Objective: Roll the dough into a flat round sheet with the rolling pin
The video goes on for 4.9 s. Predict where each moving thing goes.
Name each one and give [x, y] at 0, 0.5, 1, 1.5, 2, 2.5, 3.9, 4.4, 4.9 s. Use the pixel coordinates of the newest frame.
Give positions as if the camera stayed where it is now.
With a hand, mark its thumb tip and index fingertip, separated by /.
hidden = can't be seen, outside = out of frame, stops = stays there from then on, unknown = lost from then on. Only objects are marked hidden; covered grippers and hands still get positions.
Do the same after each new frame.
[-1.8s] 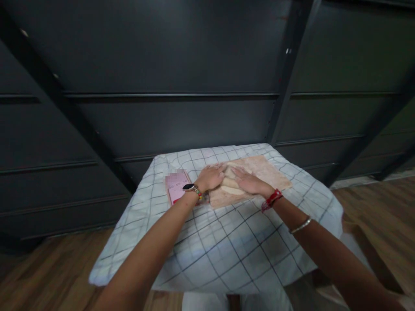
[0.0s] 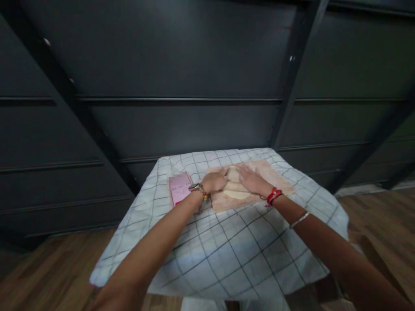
right hand: [241, 179]/[236, 168] [237, 186]/[231, 176] [239, 183]/[232, 171] [240, 180]/[232, 167] stops

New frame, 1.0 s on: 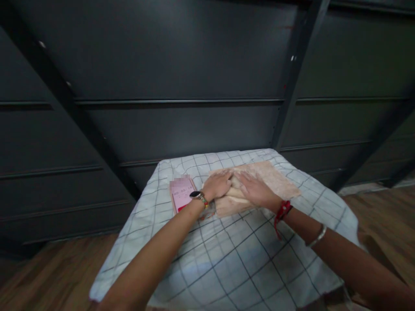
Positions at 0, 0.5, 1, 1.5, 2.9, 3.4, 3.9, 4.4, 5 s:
right hand: [243, 186]/[234, 173] [243, 183]/[234, 170] [243, 179]/[234, 166] [243, 180]/[236, 168] [242, 177]/[235, 167] [241, 177]/[235, 169] unknown

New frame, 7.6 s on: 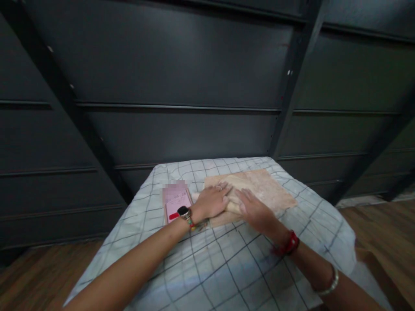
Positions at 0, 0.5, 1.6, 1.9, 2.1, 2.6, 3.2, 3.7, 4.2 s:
wooden rolling pin: [232, 207] [231, 208] [229, 202] [231, 197] [226, 203] [228, 202] [230, 199] [231, 200] [230, 203]
left hand: [227, 195]/[231, 186] [226, 194]/[228, 184] [224, 190]/[227, 183] [225, 185]/[228, 177] [223, 190]/[227, 179] [224, 189]/[226, 181] [229, 189]/[230, 181] [227, 191]/[228, 183] [226, 192]/[226, 188]
right hand: [242, 203]/[236, 190] [240, 203]/[235, 190] [238, 200]/[234, 188] [240, 191]/[236, 180] [235, 204]/[230, 191] [234, 201]/[231, 188] [235, 198]/[232, 186] [237, 195]/[234, 180] [235, 203]/[231, 189]

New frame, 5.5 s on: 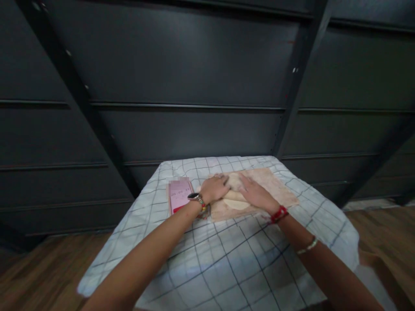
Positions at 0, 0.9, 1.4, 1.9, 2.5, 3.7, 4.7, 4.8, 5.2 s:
left hand: [229, 186]/[229, 183] [229, 183]/[229, 179] [227, 185]/[230, 177] [227, 187]/[230, 180] [227, 189]/[229, 184] [227, 178]/[226, 174] [231, 186]/[231, 178] stops
right hand: [240, 188]/[238, 175] [245, 182]/[241, 169] [242, 190]/[240, 178] [239, 193]/[238, 181] [239, 195]/[238, 182] [242, 172]/[240, 168] [243, 183]/[239, 173] stops

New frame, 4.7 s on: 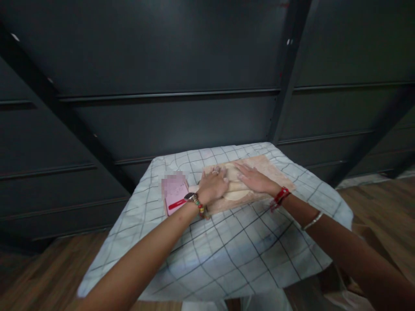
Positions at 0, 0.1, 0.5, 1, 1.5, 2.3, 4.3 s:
wooden rolling pin: [233, 187] [233, 185] [237, 188] [236, 185] [243, 194] [245, 195] [230, 178]
left hand: [226, 177]/[226, 169] [226, 176]/[224, 166] [227, 179]/[225, 168] [229, 183]/[226, 172] [235, 186]/[233, 174] [242, 190]/[238, 178] [220, 173]/[224, 166]
right hand: [238, 173]/[233, 164] [238, 170]/[234, 160] [238, 173]/[233, 163] [239, 176]/[233, 164] [241, 180]/[233, 168] [248, 188]/[242, 174] [237, 169]/[231, 161]

